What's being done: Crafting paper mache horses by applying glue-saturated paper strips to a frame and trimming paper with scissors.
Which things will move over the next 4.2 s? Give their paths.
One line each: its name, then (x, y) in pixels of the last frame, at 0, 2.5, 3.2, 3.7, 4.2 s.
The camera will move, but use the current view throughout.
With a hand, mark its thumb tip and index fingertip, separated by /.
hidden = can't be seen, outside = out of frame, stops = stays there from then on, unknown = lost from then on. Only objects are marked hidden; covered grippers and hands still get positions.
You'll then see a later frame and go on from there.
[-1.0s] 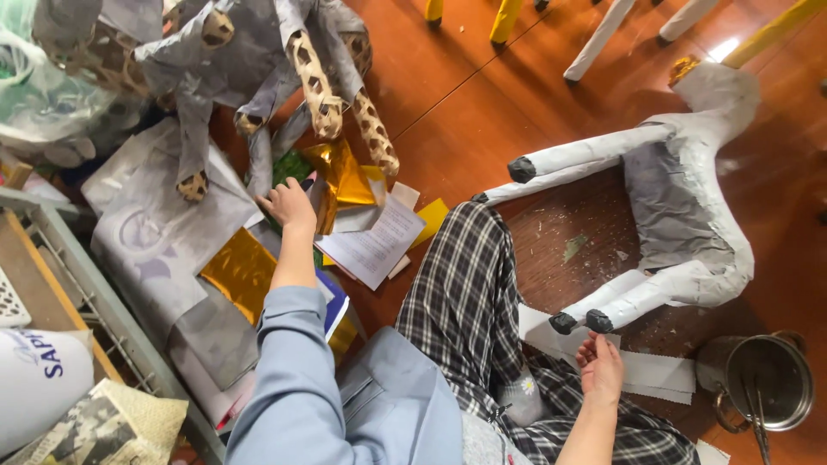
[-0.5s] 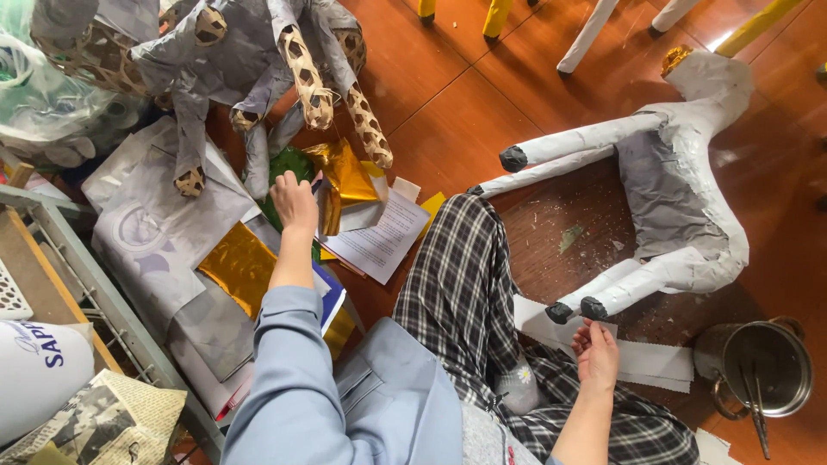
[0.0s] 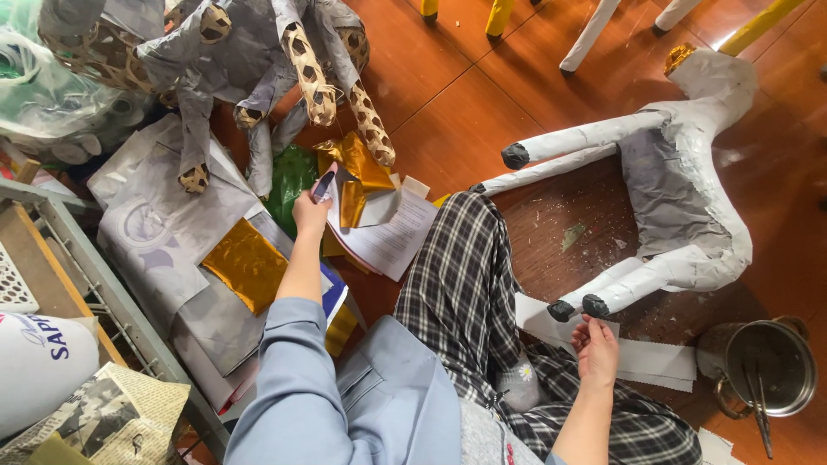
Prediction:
stack of printed papers with pink cover: (384, 231) (477, 291) (482, 251) (222, 252) (255, 274)
white printed paper sheet: hidden (563, 331) (725, 347) hidden hidden
left hand: (329, 199)/(318, 182) (453, 246)/(465, 234) (408, 201)/(412, 205) (128, 228)/(147, 230) (166, 241)/(157, 229)
right hand: (594, 317)/(587, 316) (617, 340)/(609, 339) (722, 356)/(713, 349) unknown

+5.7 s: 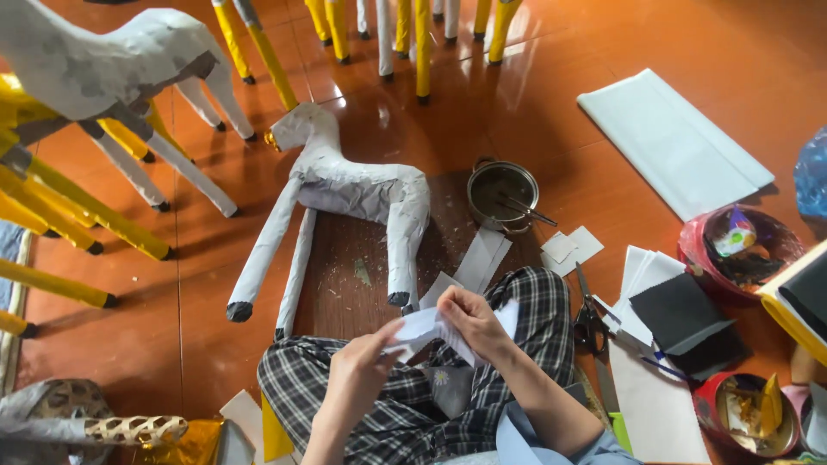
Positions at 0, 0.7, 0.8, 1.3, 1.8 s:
white printed paper sheet: (446, 331) (400, 365) (418, 381) (434, 375) (422, 360)
left hand: (400, 354)/(398, 324) (386, 349)/(392, 333) (396, 350)/(396, 343) (405, 360)/(402, 351) (338, 393)/(348, 378)
right hand: (442, 303)/(442, 313) (403, 365)/(412, 363) (403, 353)/(405, 349) (407, 339)/(411, 347) (469, 278)/(465, 283)

